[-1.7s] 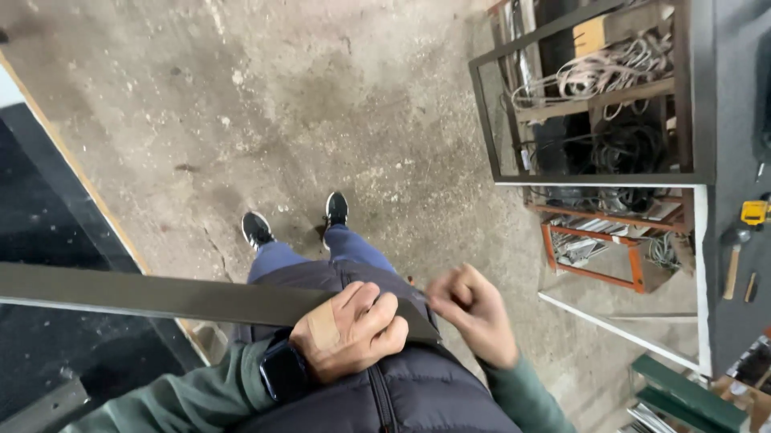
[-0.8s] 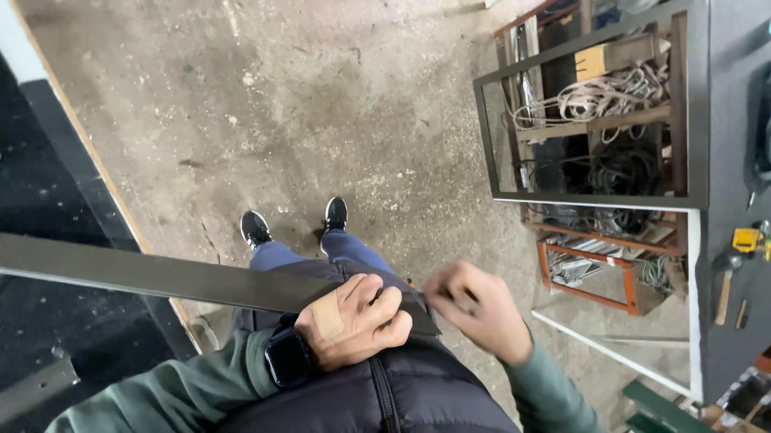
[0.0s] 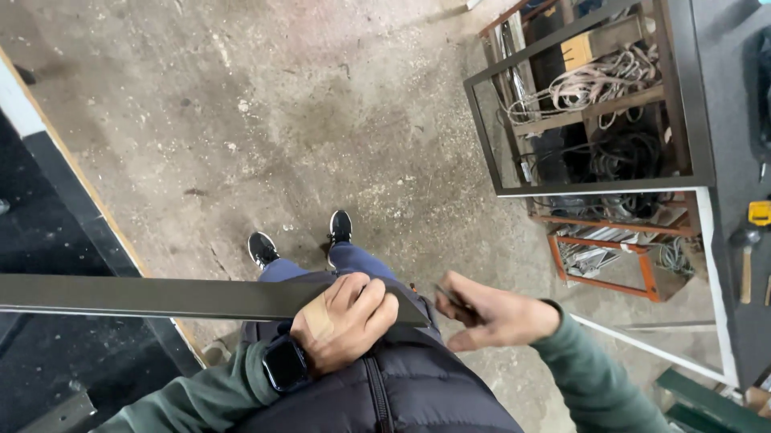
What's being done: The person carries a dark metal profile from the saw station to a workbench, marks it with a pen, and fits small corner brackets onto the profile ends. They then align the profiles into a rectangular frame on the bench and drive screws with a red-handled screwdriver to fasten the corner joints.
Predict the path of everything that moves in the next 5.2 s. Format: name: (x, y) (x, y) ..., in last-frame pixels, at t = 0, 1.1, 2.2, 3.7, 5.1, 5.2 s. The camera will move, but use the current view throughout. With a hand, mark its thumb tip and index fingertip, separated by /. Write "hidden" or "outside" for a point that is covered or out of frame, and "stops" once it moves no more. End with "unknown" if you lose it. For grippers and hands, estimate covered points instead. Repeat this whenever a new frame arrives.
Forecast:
dark metal profile: (193, 298) (197, 297) (207, 303) (405, 331) stops
slim dark metal file: (455, 301) (435, 335) (437, 341) (427, 356) hidden hidden
left hand: (378, 329)/(393, 296) (384, 345)/(398, 298) (387, 340)/(398, 295) (412, 355)/(415, 309) (407, 351)/(416, 309) (406, 351)/(416, 309)
right hand: (448, 343)/(442, 307) (444, 338)/(441, 332) (452, 343)/(454, 340) (424, 353)/(431, 352) (446, 368)/(444, 345) (444, 366)/(443, 346)

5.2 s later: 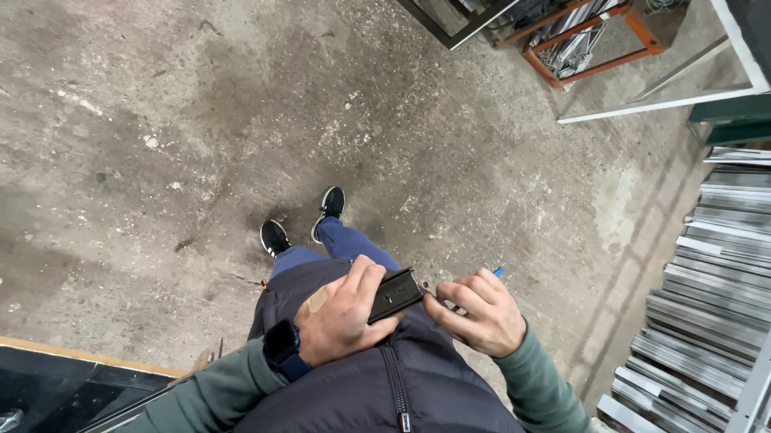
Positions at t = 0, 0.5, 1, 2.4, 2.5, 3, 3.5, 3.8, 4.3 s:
dark metal profile: (388, 298) (388, 297) (390, 295) (389, 289) (391, 290) (400, 293) (395, 287) stops
slim dark metal file: hidden hidden (447, 296) (436, 299) (430, 312) hidden hidden hidden (420, 291)
left hand: (398, 318)/(388, 275) (399, 318)/(389, 275) (400, 317)/(390, 274) (402, 322)/(395, 279) (404, 316)/(404, 283) (404, 313)/(411, 295) (401, 307)/(408, 291) stops
right hand: (440, 313)/(427, 300) (446, 309)/(438, 300) (425, 302)/(428, 296) (439, 308)/(433, 285) (430, 312)/(434, 302) (428, 294)/(430, 292) (423, 296)/(439, 301) (423, 290)/(440, 294) (429, 293)/(447, 305)

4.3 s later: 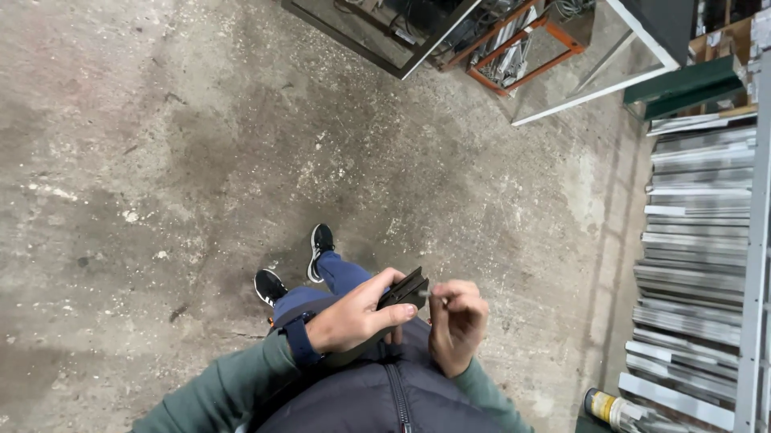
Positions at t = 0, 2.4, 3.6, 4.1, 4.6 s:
dark metal profile: (404, 292) outside outside outside outside
slim dark metal file: (426, 295) hidden hidden hidden outside
left hand: (411, 311)/(415, 295) outside outside outside outside

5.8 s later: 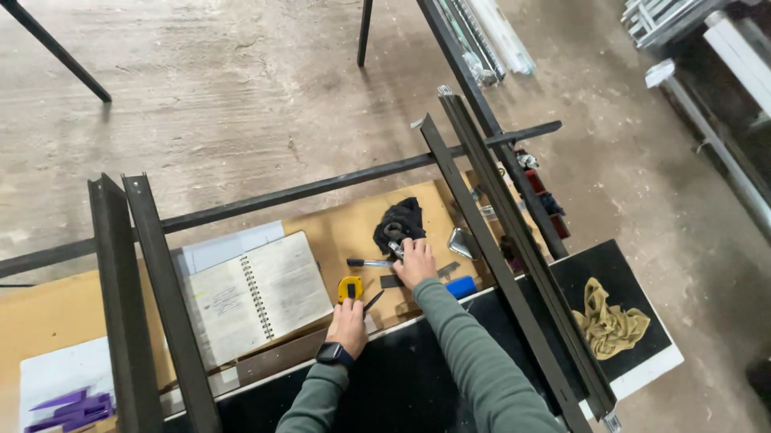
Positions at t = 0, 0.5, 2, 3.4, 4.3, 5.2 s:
dark metal profile: (124, 307) (124, 307) (124, 307) (110, 323) (135, 345) (154, 354)
long dark slotted profile with corner brackets: (500, 271) (496, 274) (448, 365) (403, 388) (405, 401) (439, 339)
thin pen with blue end: (373, 301) (340, 367) (375, 285) stops
left hand: (360, 320)/(361, 310) (332, 394)/(335, 377) outside/(307, 420) (181, 397)/(171, 384) (235, 429)/(186, 389) outside
right hand: (397, 263)/(404, 246) (484, 279)/(503, 265) (451, 366)/(444, 354) (403, 386)/(403, 405) outside outside

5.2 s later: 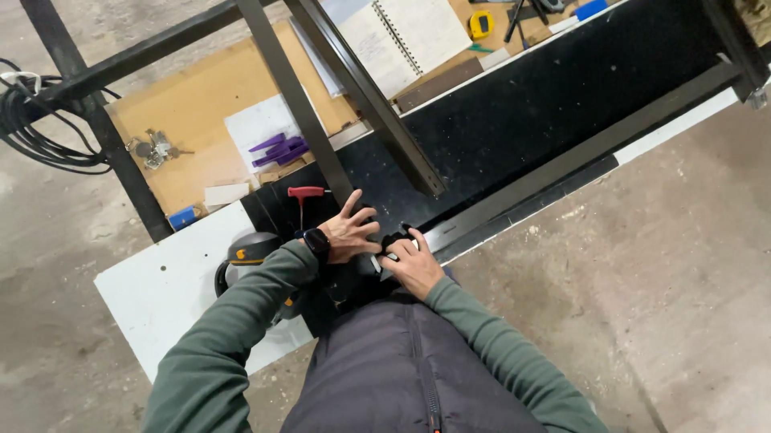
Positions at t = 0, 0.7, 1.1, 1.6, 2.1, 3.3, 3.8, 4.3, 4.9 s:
dark metal profile: (301, 114) (306, 115) (312, 111) (303, 135) (293, 135) (261, 137) stops
dark metal profile: (359, 84) (359, 84) (359, 84) (359, 84) (359, 84) (326, 94) (347, 114) (574, 53) (573, 84)
long dark slotted profile with corner brackets: (566, 166) (568, 163) (573, 166) (565, 178) (566, 179) (459, 249) stops
long dark grooved profile with corner brackets: (737, 42) (737, 42) (737, 42) (737, 42) (737, 42) (737, 42) (660, 58) (687, 30) outside
left hand: (358, 250)/(375, 249) (360, 246)/(383, 235) (365, 249)/(378, 240) (352, 259)/(362, 233) (355, 263)/(363, 241) (367, 175)/(325, 161) (367, 158)/(336, 147) (567, 110)/(546, 82) (562, 131)/(551, 109)
right hand: (393, 269)/(381, 260) (395, 269)/(390, 249) (397, 273)/(392, 253) (399, 273)/(391, 249) (397, 273)/(384, 252) (553, 247)/(568, 234) (642, 181)/(663, 170) (650, 165)/(679, 150) (600, 255)/(594, 254)

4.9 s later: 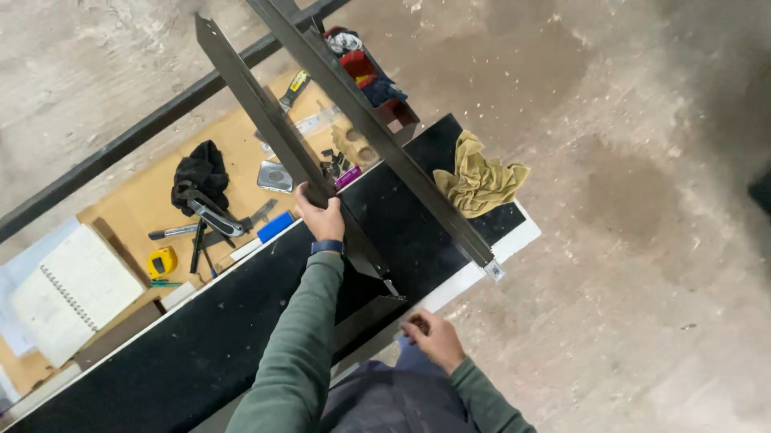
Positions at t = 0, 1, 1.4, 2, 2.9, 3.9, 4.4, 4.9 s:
dark metal profile: (295, 154) (269, 171) (269, 151) (260, 144) (241, 147) (335, 37) stops
long dark slotted profile with corner brackets: (359, 327) (346, 343) (305, 368) (288, 362) (266, 364) (49, 384) stops
red T-handle screwdriver: outside outside outside outside outside outside outside (130, 290)
left hand: (331, 194)/(304, 178) (338, 211)/(305, 201) (359, 286)/(385, 266) (362, 277)/(371, 268) (342, 262)/(351, 258) (219, 323)/(206, 305) (46, 314)/(29, 308) unknown
right hand: (406, 320)/(406, 318) (383, 314)/(385, 318) (385, 308)/(379, 304) (375, 298)/(370, 294) (372, 295)/(372, 302) (457, 230)/(448, 241) unknown

